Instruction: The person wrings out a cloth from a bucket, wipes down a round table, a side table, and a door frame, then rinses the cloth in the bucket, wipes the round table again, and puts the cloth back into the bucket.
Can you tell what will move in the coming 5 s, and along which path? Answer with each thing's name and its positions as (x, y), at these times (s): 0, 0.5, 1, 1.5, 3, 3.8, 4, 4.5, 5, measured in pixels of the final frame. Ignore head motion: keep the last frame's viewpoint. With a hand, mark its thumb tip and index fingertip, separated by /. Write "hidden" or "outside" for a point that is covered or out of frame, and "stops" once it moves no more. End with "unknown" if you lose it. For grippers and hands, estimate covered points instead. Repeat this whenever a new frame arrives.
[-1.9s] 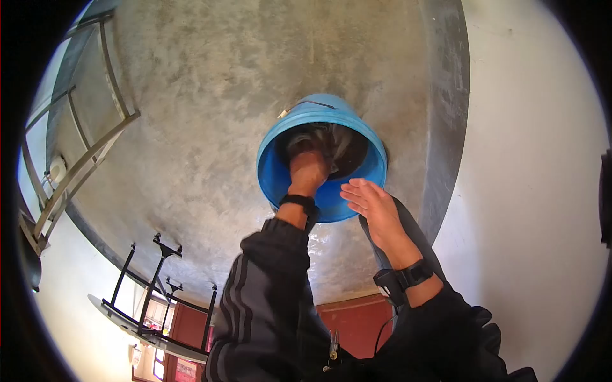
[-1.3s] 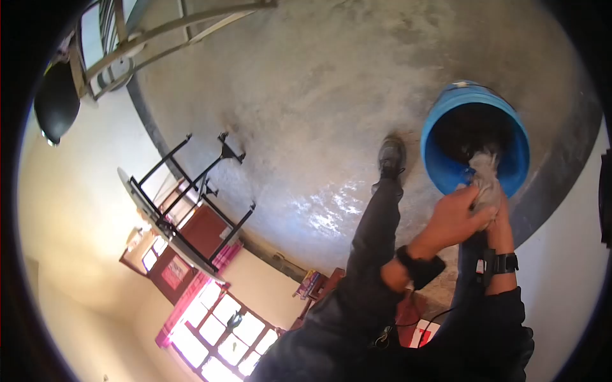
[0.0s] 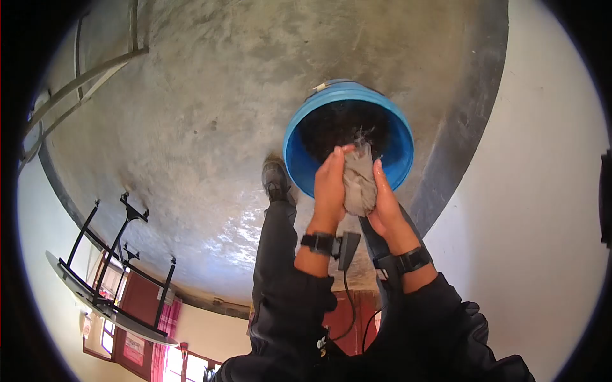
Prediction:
beige cleaning cloth: (359, 180) (373, 169) (359, 171) (376, 171) outside outside outside (204, 376) (204, 375)
left hand: (337, 151)/(354, 148) (348, 157)/(361, 157) (344, 158)/(359, 163) (374, 168)/(367, 159) outside outside outside outside/(198, 381) outside/(202, 379)
right hand: (379, 162)/(354, 162) (366, 163)/(363, 155) (349, 172)/(359, 171) (383, 152)/(372, 158) outside/(200, 377) outside outside (197, 371)/(201, 365) (205, 372)/(205, 368)

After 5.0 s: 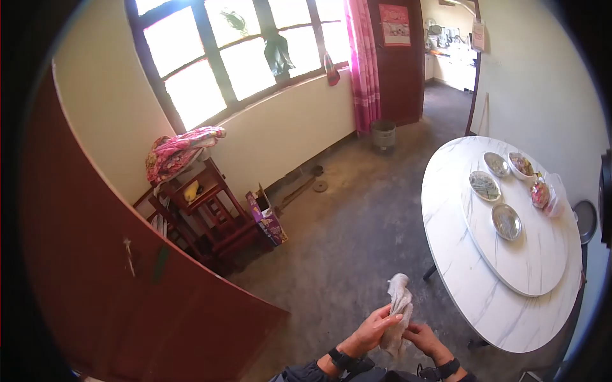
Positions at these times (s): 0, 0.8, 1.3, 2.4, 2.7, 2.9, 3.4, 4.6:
beige cleaning cloth: (398, 313) (400, 241) (440, 149) (453, 162) (447, 173) (449, 196) (478, 278) (521, 329)
left hand: (400, 316)/(407, 306) (378, 228)/(379, 230) (414, 131)/(415, 132) (454, 159)/(457, 153) (447, 183)/(454, 177) (449, 209)/(456, 201) (474, 294)/(484, 281) (514, 341)/(521, 325)
right hand: (400, 334)/(399, 329) (422, 242)/(419, 248) (461, 161)/(462, 162) (457, 282)/(444, 287) (455, 282)/(445, 284) (456, 281)/(446, 282) (450, 323)/(443, 320) unknown

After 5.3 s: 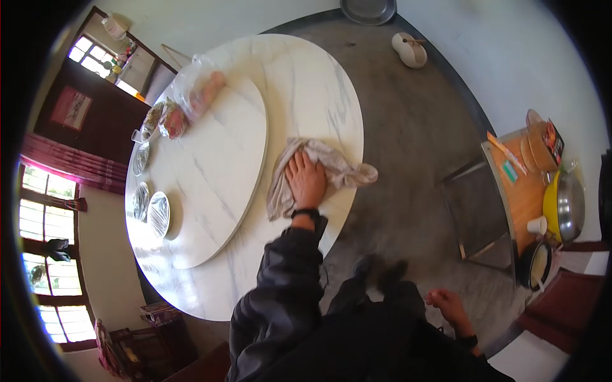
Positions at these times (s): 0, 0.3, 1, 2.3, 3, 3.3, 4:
beige cleaning cloth: (314, 174) (293, 213) (292, 91) (285, 90) (258, 57) (282, 91) (213, 64)
clear disposable plastic cup: hidden hidden (262, 44) (246, 38) (248, 13) (240, 9) (212, 28)
left hand: (319, 164)/(302, 152) (291, 222)/(269, 218) (297, 84)/(282, 81) (293, 92)/(277, 101) (258, 50)/(251, 58) (268, 94)/(270, 103) (212, 59)/(207, 68)
right hand: (434, 293)/(430, 293) (468, 240)/(462, 243) (396, 86)/(394, 90) (256, 45)/(244, 48) (255, 16)/(247, 21) (249, 13)/(241, 16) (220, 29)/(214, 34)

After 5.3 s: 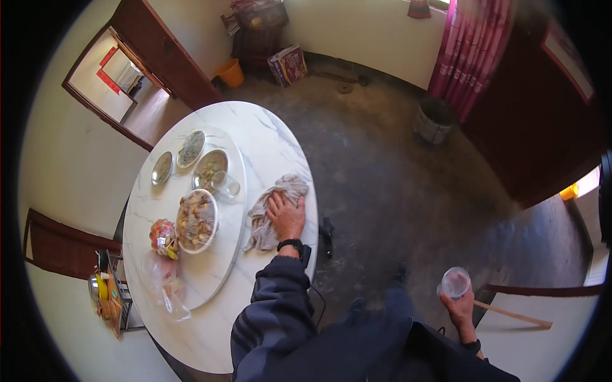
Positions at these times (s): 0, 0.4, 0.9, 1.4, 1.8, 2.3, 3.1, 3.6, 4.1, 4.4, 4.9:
beige cleaning cloth: (277, 210) (281, 223) (274, 144) (271, 145) (262, 130) (246, 119) (213, 116) (208, 117) (222, 118) (199, 117) (166, 137)
clear disposable plastic cup: (454, 284) (468, 176) (451, 93) hidden hidden hidden hidden hidden hidden hidden hidden
left hand: (301, 199)/(279, 192) (304, 221)/(278, 216) (281, 135)/(267, 135) (278, 139)/(264, 147) (265, 119)/(252, 130) (257, 111)/(246, 117) (211, 108)/(205, 116) (217, 108)/(207, 117) (216, 120)/(216, 127) (194, 122)/(195, 128) (165, 133)/(163, 141)
right hand: (441, 297)/(455, 278) (461, 185)/(468, 172) (447, 95)/(456, 90) (443, 104)/(448, 102) (409, 77)/(412, 81) (333, 59)/(335, 62) (258, 64)/(258, 66) (235, 75)/(236, 77) (216, 90)/(217, 92) (200, 92)/(202, 94) (149, 136)/(153, 140)

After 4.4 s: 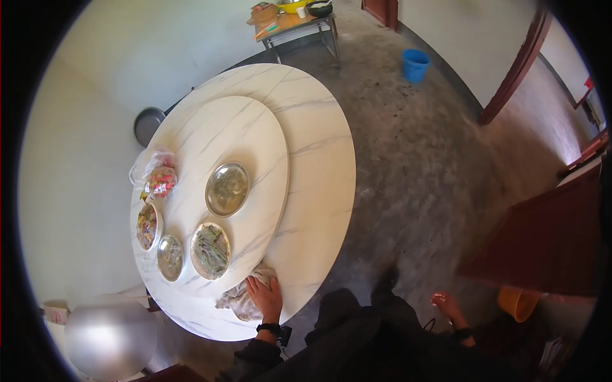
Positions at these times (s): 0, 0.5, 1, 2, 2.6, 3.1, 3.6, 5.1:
beige cleaning cloth: (248, 294) (298, 213) (293, 120) (287, 97) (265, 70) (286, 73) (307, 106) (298, 327)
left hand: (274, 280)/(253, 276) (326, 209)/(307, 201) (308, 116)/(293, 115) (300, 89)/(286, 89) (273, 72)/(261, 71) (306, 70)/(296, 70) (326, 106)/(317, 105) (312, 314)/(307, 322)
right hand: (432, 299)/(432, 297) (376, 156)/(375, 161) (344, 134)/(344, 146) (328, 83)/(328, 104) (312, 65)/(315, 84) (304, 66)/(304, 84) (300, 74)/(307, 86) (305, 79)/(313, 89)

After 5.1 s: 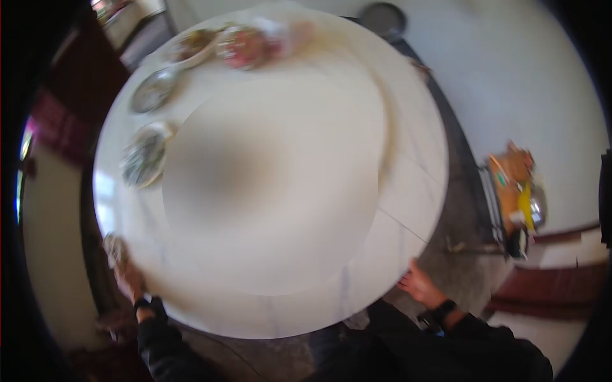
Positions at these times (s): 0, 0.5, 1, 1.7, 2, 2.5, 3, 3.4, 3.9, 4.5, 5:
beige cleaning cloth: (116, 252) (252, 277) (396, 181) (401, 80) (423, 89) (424, 96) (355, 28) (379, 34) (349, 30) (290, 6) (331, 31)
left hand: (129, 265)/(123, 259) (269, 300)/(256, 287) (405, 197)/(394, 180) (407, 88)/(400, 81) (426, 102)/(422, 92) (431, 114)/(427, 103) (363, 35)/(355, 30) (390, 44)/(384, 37) (361, 36)/(353, 32) (305, 9)/(298, 6) (331, 29)/(329, 29)
right hand: (412, 258)/(397, 265) (414, 260)/(396, 266) (454, 222)/(438, 226) (460, 147)/(444, 152) (470, 126)/(454, 133) (483, 108)/(476, 107) (456, 78)/(452, 82) (423, 39)/(420, 43) (399, 16)/(397, 21) outside/(330, 2) outside/(305, 2)

